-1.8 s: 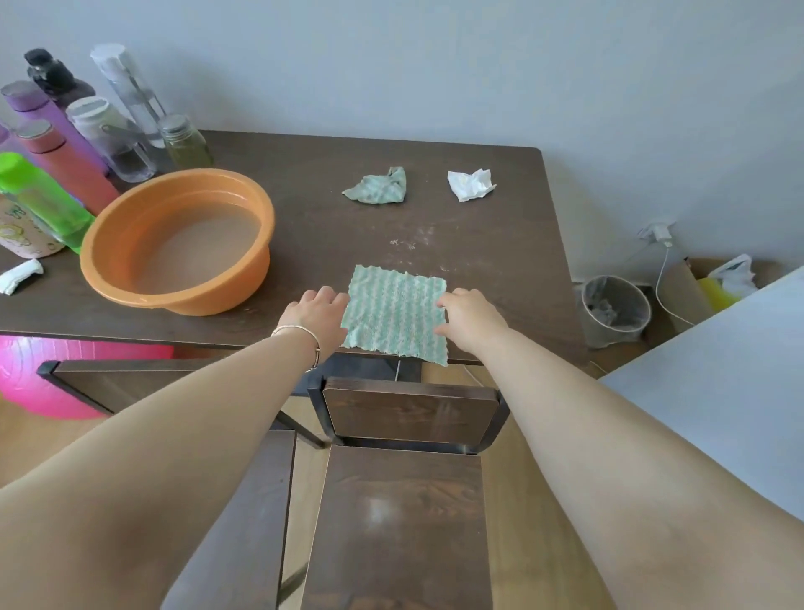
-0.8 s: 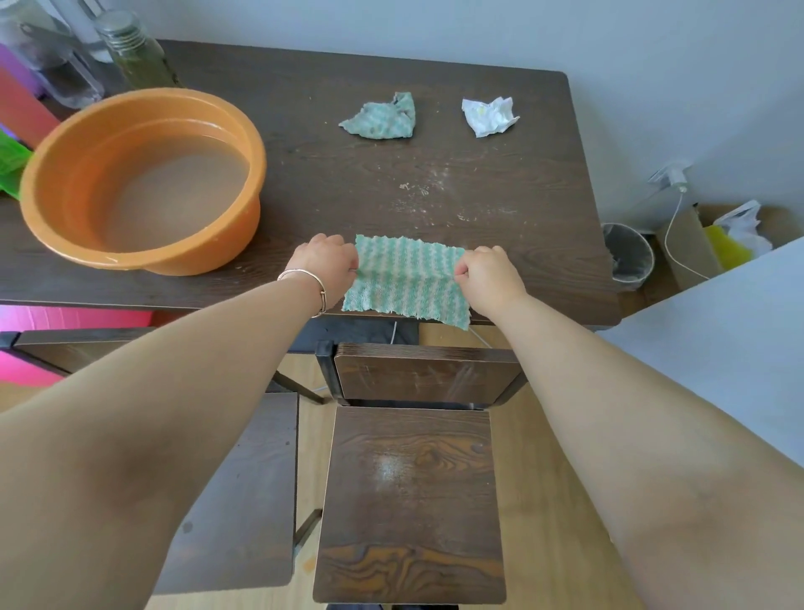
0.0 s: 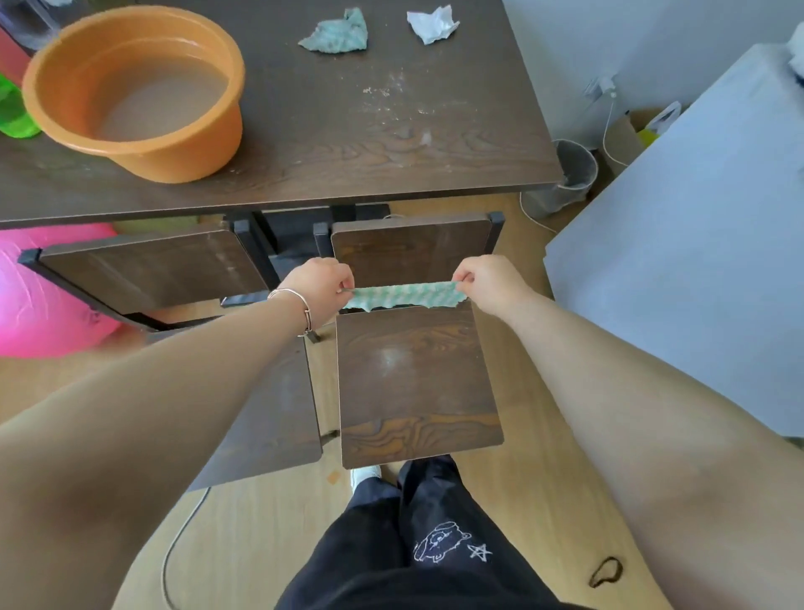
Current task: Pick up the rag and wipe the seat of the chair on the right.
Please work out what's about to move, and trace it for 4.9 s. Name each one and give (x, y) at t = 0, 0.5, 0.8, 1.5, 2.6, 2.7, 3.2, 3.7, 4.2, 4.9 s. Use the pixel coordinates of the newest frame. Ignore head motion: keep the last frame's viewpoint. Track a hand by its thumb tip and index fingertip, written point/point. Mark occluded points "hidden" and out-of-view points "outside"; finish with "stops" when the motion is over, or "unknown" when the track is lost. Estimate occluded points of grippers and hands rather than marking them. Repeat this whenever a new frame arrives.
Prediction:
green and white striped rag: (404, 296) (419, 388) (425, 416) (419, 374) (391, 377) (390, 375) (344, 327) (351, 373) (362, 454) (346, 325)
left hand: (350, 285)/(350, 286) (370, 394)/(367, 392) (380, 417)/(380, 417) (386, 369)/(380, 354) (361, 400)/(345, 376) (359, 398)/(342, 374) (329, 380)/(311, 359) (327, 400)/(310, 377) (333, 433)/(317, 411) (330, 391)/(314, 371)
right hand: (462, 281)/(456, 281) (463, 373)/(457, 374) (465, 401)/(459, 403) (448, 358)/(450, 358) (395, 384)/(389, 368) (394, 376)/(389, 368) (345, 330)/(345, 315) (356, 376)/(349, 367) (368, 463)/(360, 456) (348, 324)/(347, 318)

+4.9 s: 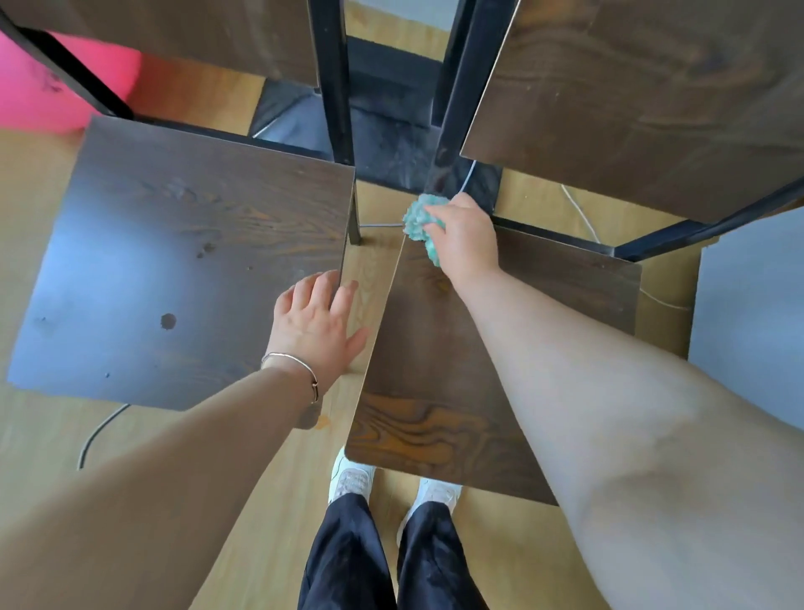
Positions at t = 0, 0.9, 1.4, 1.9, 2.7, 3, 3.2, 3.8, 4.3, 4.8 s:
green and white striped rag: (426, 224) (373, 369) (360, 461) (456, 246) (432, 308) (424, 397) (419, 451) (480, 336) (491, 234) (475, 342)
left hand: (364, 326)/(349, 281) (333, 382)/(316, 336) (322, 409)/(306, 363) (382, 358)/(366, 315) (384, 348)/(369, 305) (377, 398)/(363, 354) (372, 423)/(361, 379) (406, 378)/(391, 337) (430, 299)/(414, 268) (422, 361)/(407, 323)
right hand: (431, 224)/(431, 213) (371, 376)/(369, 356) (361, 474)/(355, 452) (458, 247)/(465, 228) (431, 308)/(432, 293) (422, 401)/(426, 386) (420, 462)/(422, 447) (485, 335)/(485, 327) (493, 225)/(498, 226) (476, 347)/(483, 347)

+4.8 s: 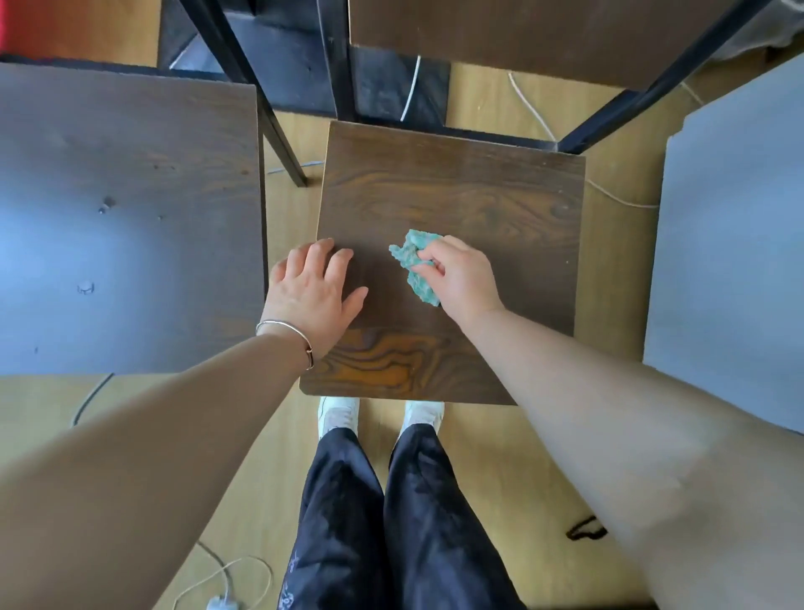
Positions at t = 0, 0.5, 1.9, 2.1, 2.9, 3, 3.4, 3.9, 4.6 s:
green and white striped rag: (417, 262) (413, 378) (470, 170) (464, 217) (448, 390) (450, 392) (502, 258) (518, 156) (493, 339)
left hand: (360, 287)/(341, 252) (367, 365)/(351, 327) (416, 237)/(398, 199) (421, 259)/(405, 220) (413, 382)/(404, 341) (415, 383)/(406, 342) (430, 320)/(417, 279) (465, 207)/(453, 165) (458, 335)/(449, 293)
right hand: (419, 266)/(426, 266) (418, 389)/(423, 386) (472, 170)/(476, 169) (467, 222)/(469, 220) (459, 404)/(457, 398) (458, 407)/(457, 400) (507, 262)/(509, 257) (525, 146)/(525, 142) (499, 350)/(498, 344)

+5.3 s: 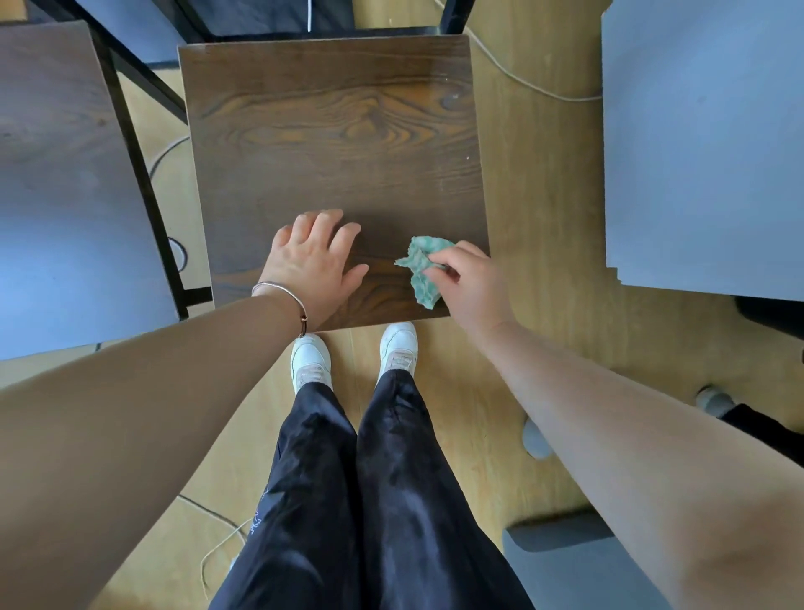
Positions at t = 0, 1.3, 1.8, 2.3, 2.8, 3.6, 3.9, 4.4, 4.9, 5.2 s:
green and white striped rag: (425, 267) (436, 192) (444, 295) (442, 212) (447, 57) (467, 242) (472, 297) (458, 298) (392, 301) (340, 307)
left hand: (360, 265)/(348, 225) (385, 197)/(372, 157) (389, 273)/(377, 234) (384, 246)/(370, 210) (387, 139)/(369, 102) (407, 221)/(396, 183) (401, 262)/(392, 222) (356, 280)/(348, 240) (264, 282)/(250, 243) (205, 288)/(190, 250)
right hand: (432, 271)/(433, 271) (444, 195)/(441, 188) (453, 299)/(448, 294) (448, 213)/(449, 206) (453, 41)/(455, 33) (476, 248)/(477, 243) (482, 303)/(483, 300) (469, 302)/(468, 301) (402, 305)/(403, 303) (350, 311)/(350, 308)

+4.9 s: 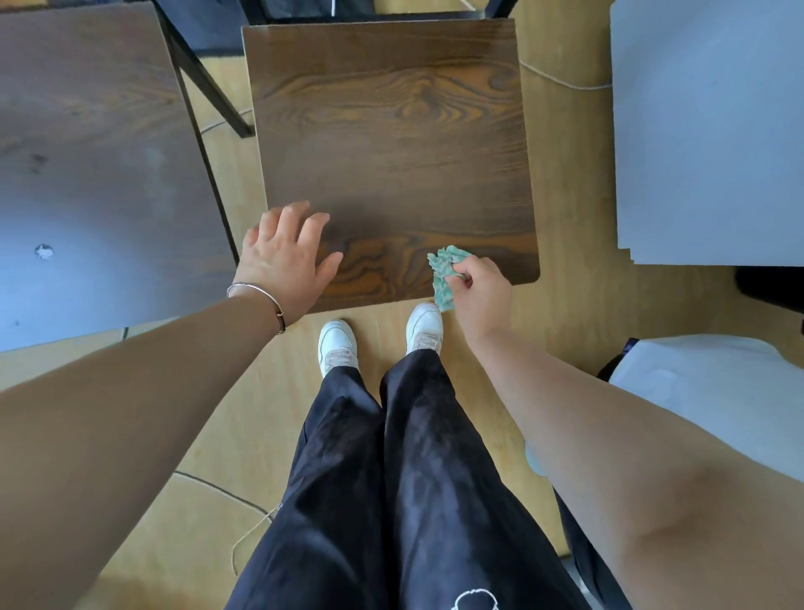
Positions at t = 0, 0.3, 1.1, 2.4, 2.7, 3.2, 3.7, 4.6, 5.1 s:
green and white striped rag: (445, 274) (395, 282) (280, 306) (446, 136) (384, 183) (298, 294) (431, 120) (272, 47) (240, 76)
left hand: (335, 255)/(318, 218) (279, 261)/(261, 225) (224, 261)/(197, 228) (337, 185)/(314, 151) (287, 220)/(261, 187) (247, 272)/(220, 246) (304, 221)/(273, 192) (222, 161)/(200, 136) (208, 188)/(189, 163)
right hand: (455, 278)/(456, 277) (406, 285)/(406, 282) (294, 303)/(289, 300) (456, 135)/(452, 130) (393, 178)/(390, 176) (312, 290)/(302, 284) (446, 111)/(438, 111) (273, 21)/(273, 19) (241, 65)/(241, 67)

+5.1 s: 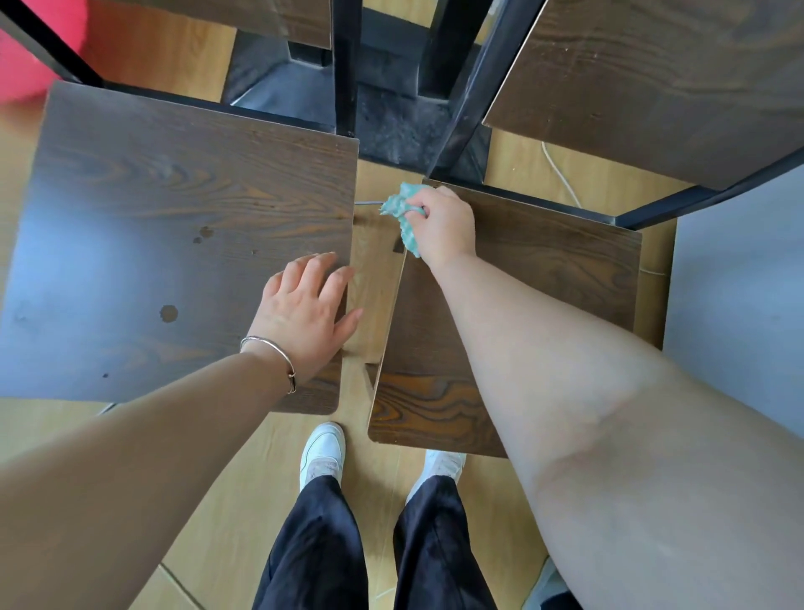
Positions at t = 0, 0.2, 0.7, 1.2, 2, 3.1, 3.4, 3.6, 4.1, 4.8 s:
green and white striped rag: (406, 214) (404, 261) (430, 383) (601, 423) (461, 421) (399, 390) (485, 344) (504, 337) (502, 340) (509, 340)
left hand: (358, 310)/(341, 276) (351, 320)/(335, 282) (372, 369)/(358, 327) (390, 384)/(384, 340) (367, 389)/(354, 341) (329, 387)/(310, 339) (411, 361)/(386, 316) (437, 351)/(414, 311) (437, 328)/(420, 287) (444, 343)/(428, 304)
right hand: (412, 207)/(409, 206) (414, 261)/(410, 262) (439, 388)/(435, 382) (613, 428)/(614, 419) (472, 430)/(470, 422) (411, 388)/(411, 374) (494, 339)/(498, 333) (515, 333)/(514, 325) (514, 303)/(521, 295) (535, 324)/(524, 315)

